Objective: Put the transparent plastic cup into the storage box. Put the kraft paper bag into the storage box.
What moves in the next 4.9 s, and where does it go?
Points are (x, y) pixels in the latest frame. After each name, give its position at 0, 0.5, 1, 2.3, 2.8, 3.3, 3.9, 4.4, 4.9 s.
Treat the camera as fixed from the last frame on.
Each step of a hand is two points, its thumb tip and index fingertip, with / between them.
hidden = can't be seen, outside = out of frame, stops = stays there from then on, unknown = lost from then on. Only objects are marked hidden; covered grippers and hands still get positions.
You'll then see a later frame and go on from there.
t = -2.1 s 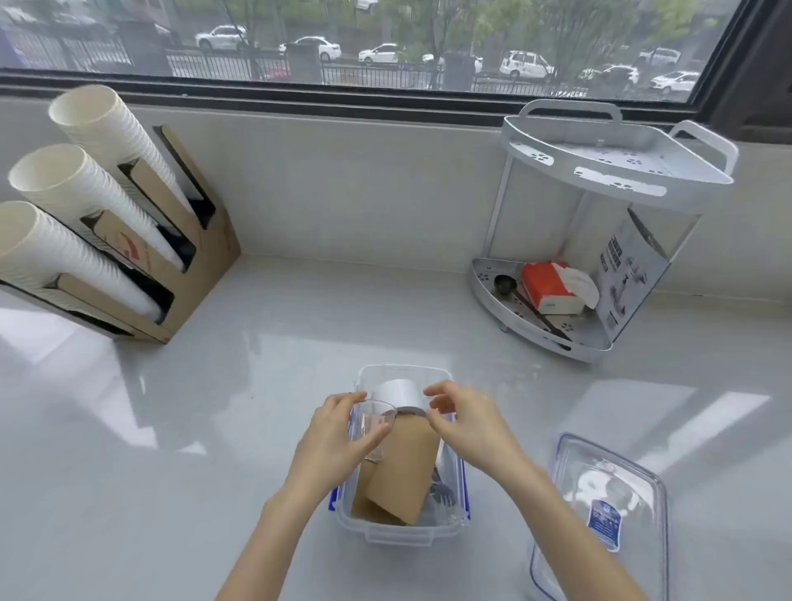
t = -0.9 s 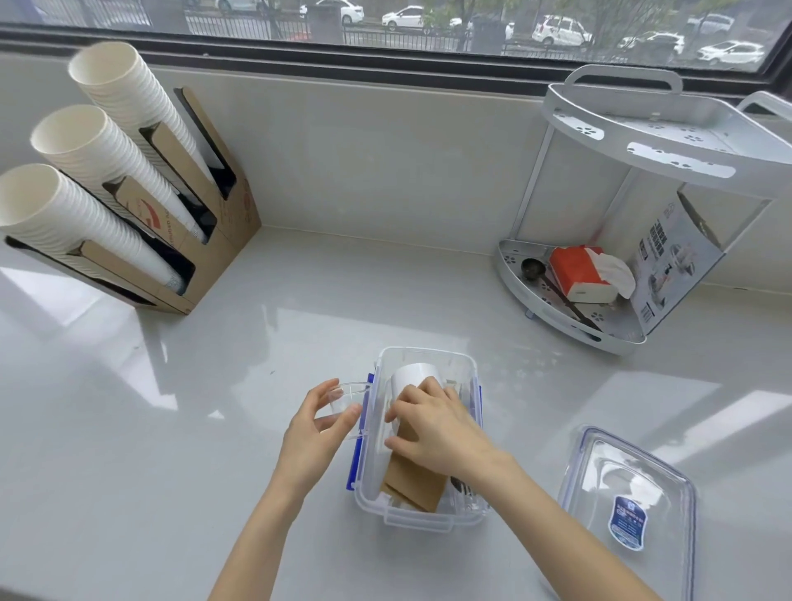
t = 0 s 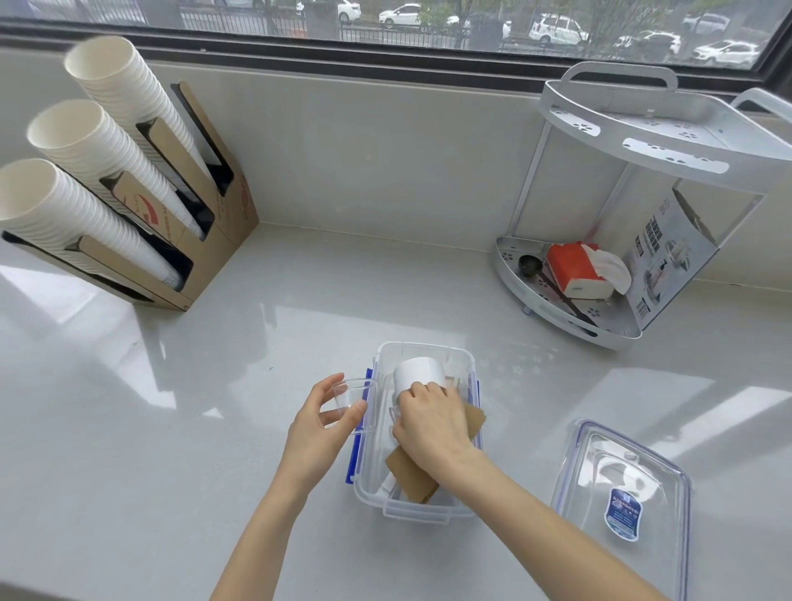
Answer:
small transparent plastic cup: (354, 403) (373, 400) (389, 407) (371, 395) (410, 412) (411, 417) (374, 405) (367, 404) (355, 402)
small transparent plastic cup: hidden (420, 341) (395, 388) (372, 382) hidden hidden hidden hidden hidden
small transparent plastic cup: hidden (430, 486) (430, 486) (432, 430) (429, 389) (419, 403) hidden hidden hidden
folded kraft paper bag: (427, 461) (424, 454) (424, 454) (424, 454) (424, 454) (424, 454) (410, 455) (403, 442) (393, 456)
left hand: (363, 398)/(345, 368) (387, 410)/(367, 359) (399, 416)/(385, 360) (382, 401)/(359, 348) (420, 426)/(409, 368) (423, 428)/(412, 379) (388, 411)/(362, 357) (379, 411)/(357, 358) (369, 405)/(341, 356)
right hand: (403, 400)/(405, 395) (453, 334)/(430, 324) (415, 359)/(406, 364) (439, 431)/(432, 406) (422, 382)/(421, 321) (405, 387)/(396, 354) (426, 453)/(406, 423) (423, 428)/(404, 420) (411, 448)/(396, 446)

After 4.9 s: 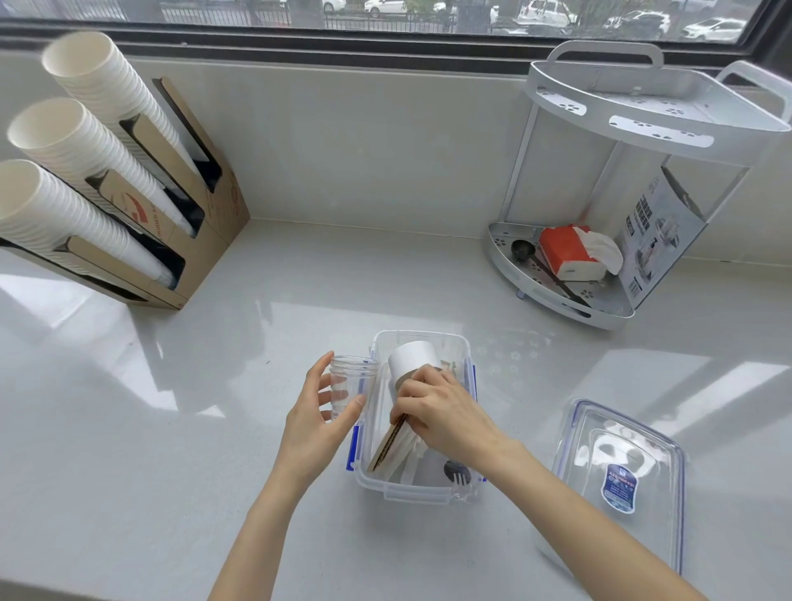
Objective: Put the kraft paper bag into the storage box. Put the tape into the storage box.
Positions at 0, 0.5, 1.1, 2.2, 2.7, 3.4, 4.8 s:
small transparent plastic cup: (351, 389) (342, 390) (345, 396) (402, 417) (399, 438) (403, 462) (403, 462)
folded kraft paper bag: (390, 440) (371, 442) (388, 410) stops
left hand: (365, 392)/(336, 346) (356, 394)/(328, 349) (358, 397)/(331, 352) (413, 411)/(392, 362) (399, 438)/(388, 422) (387, 379)/(379, 343) (392, 348)/(398, 338)
right hand: (409, 434)/(394, 432) (388, 433)/(372, 436) (381, 426)/(366, 406) (414, 440)/(426, 445) (413, 432)/(432, 444) (422, 375)/(422, 359) (419, 347)/(418, 339)

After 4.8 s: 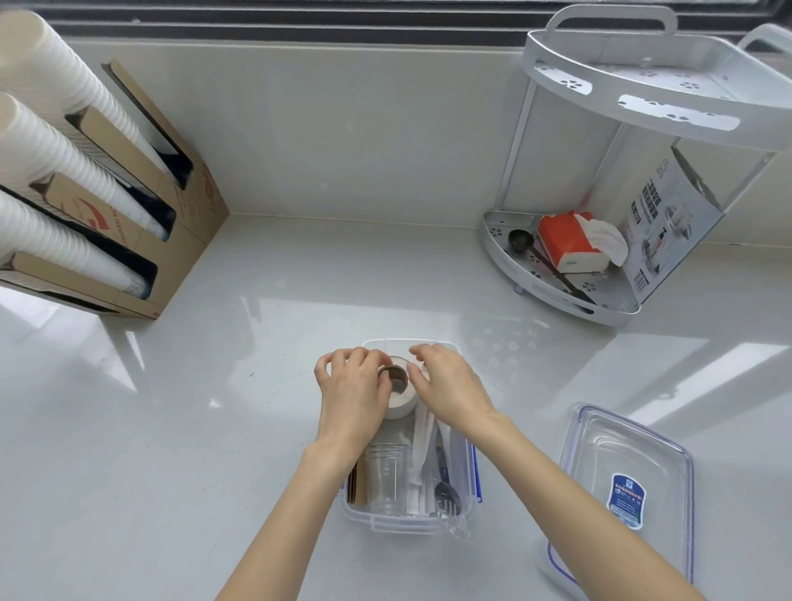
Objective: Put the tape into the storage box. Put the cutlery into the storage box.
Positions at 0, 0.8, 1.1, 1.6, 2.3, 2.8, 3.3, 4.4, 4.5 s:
black plastic fork in clear wrapper: (443, 480) (443, 480) (442, 482) (446, 480) (418, 460) (411, 426) (483, 397) (483, 393) (489, 391)
white plastic spoon: (421, 449) (421, 449) (428, 441) (441, 427) (458, 409) (403, 378) (380, 374) (484, 414) (489, 413)
bunch of white paper-wrapped straws: (422, 454) (443, 447) (451, 445) (455, 437) (453, 425) (408, 388) (377, 387) (426, 414) (418, 411)
left hand: (381, 362)/(388, 349) (453, 431)/(427, 422) (453, 440)/(440, 439) (459, 442)/(454, 437) (447, 399)/(454, 421) (412, 372)/(421, 370) (389, 360)/(404, 350) (433, 395)/(448, 380) (421, 391)/(436, 382)
right hand: (410, 358)/(410, 348) (462, 392)/(465, 375) (462, 392)/(465, 376) (461, 390)/(460, 375) (467, 383)/(464, 369) (416, 454)/(402, 426) (494, 370)/(477, 381) (450, 358)/(465, 397) (462, 354)/(464, 390)

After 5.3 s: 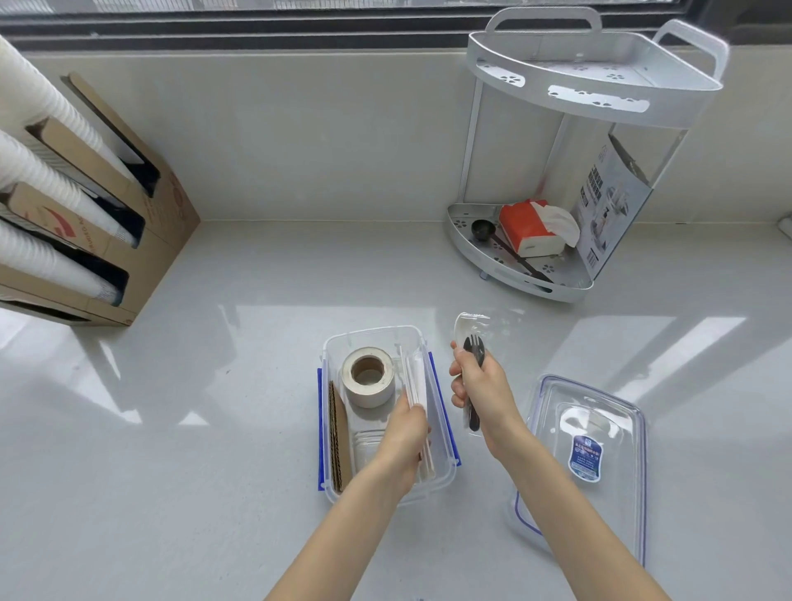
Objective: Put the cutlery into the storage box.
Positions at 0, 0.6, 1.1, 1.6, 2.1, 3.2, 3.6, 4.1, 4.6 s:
black plastic fork in clear wrapper: (474, 375) (471, 382) (466, 386) (465, 383) (462, 390) (415, 392) (404, 431) (402, 431) (413, 429)
white plastic spoon: (462, 341) (457, 347) (451, 351) (447, 348) (442, 355) (373, 379) (334, 389) (346, 401) (391, 407)
bunch of white paper-wrapped straws: (415, 403) (415, 412) (421, 414) (419, 425) stops
left hand: (421, 412)/(437, 387) (419, 417)/(426, 404) (428, 409)/(430, 404) (376, 378)/(373, 357) (356, 378)/(365, 373) (362, 356)/(378, 361) (324, 360)/(338, 356) (340, 373)/(351, 376) (386, 381)/(390, 387)
right hand: (454, 348)/(447, 353) (450, 357)/(447, 369) (446, 362)/(442, 374) (446, 365)/(440, 379) (443, 378)/(439, 388) (396, 362)/(382, 368) (387, 406)/(391, 373) (407, 400)/(408, 381) (427, 395)/(433, 377)

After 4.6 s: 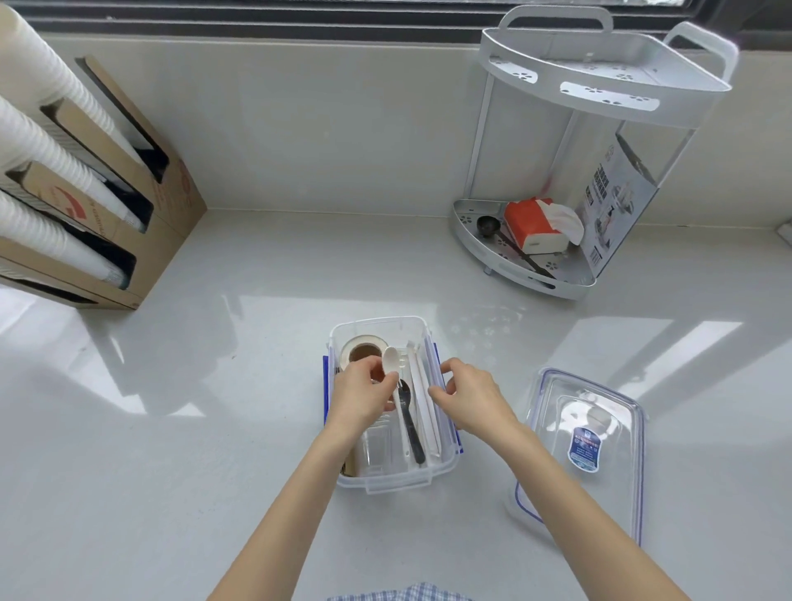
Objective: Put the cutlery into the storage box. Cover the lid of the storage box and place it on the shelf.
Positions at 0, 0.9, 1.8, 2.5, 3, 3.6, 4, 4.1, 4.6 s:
clear plastic storage box with blue latches: (391, 406) (391, 406) (391, 406) (391, 406) (391, 406) (391, 406) (391, 406) (391, 406) (418, 399)
clear lid with blue label: (583, 452) (583, 452) (586, 462) (570, 403) (443, 364) (388, 390) (388, 395) (391, 392) (420, 379)
white plastic spoon: (396, 394) (406, 434) (408, 409) (408, 409) hidden hidden hidden hidden hidden
left hand: (391, 368)/(395, 374) (416, 361)/(414, 351) (521, 434)/(512, 435) (516, 379)/(504, 357) (396, 365)/(379, 352) (340, 388)/(322, 378) (341, 392)/(327, 382) (345, 389)/(332, 379) (371, 376)/(369, 355)
right hand: (431, 383)/(437, 367) (433, 374)/(439, 370) (603, 450)/(642, 453) (582, 397)/(611, 381) (477, 353)/(493, 320) (427, 382)/(435, 345) (429, 383)/(439, 363) (432, 383)/(444, 366) (458, 380)/(471, 366)

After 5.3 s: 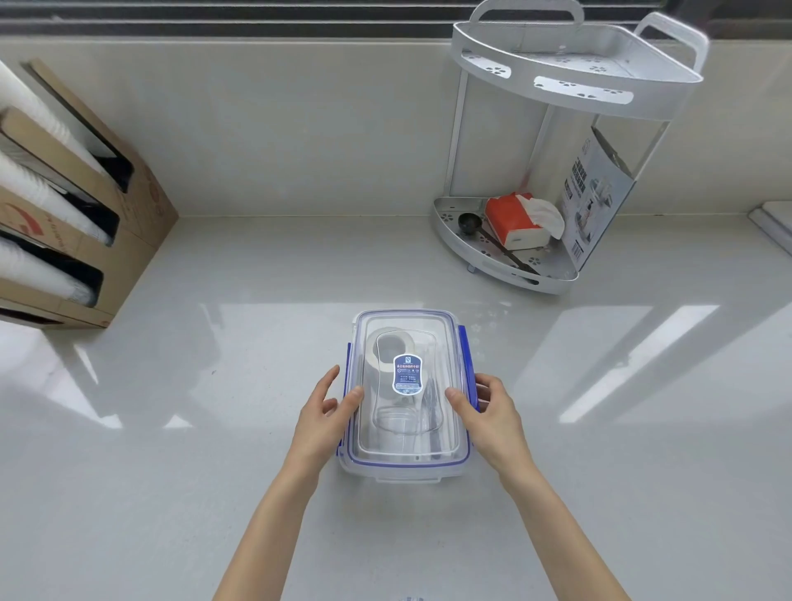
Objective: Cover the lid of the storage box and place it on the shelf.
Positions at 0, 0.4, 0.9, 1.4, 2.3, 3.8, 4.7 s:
clear plastic storage box with blue latches: (406, 406) (405, 406) (404, 406) (405, 406) (433, 394) outside (576, 32)
clear lid with blue label: (407, 387) (406, 386) (405, 386) (406, 386) (429, 368) outside (575, 1)
left hand: (361, 385)/(343, 362) (361, 383)/(335, 370) (361, 384)/(351, 375) (358, 381)/(363, 376) (388, 373)/(379, 361) outside (526, 19)/(537, 30)
right hand: (447, 386)/(464, 374) (457, 381)/(461, 372) (454, 382)/(460, 374) (454, 381)/(460, 373) (483, 383)/(478, 380) outside outside

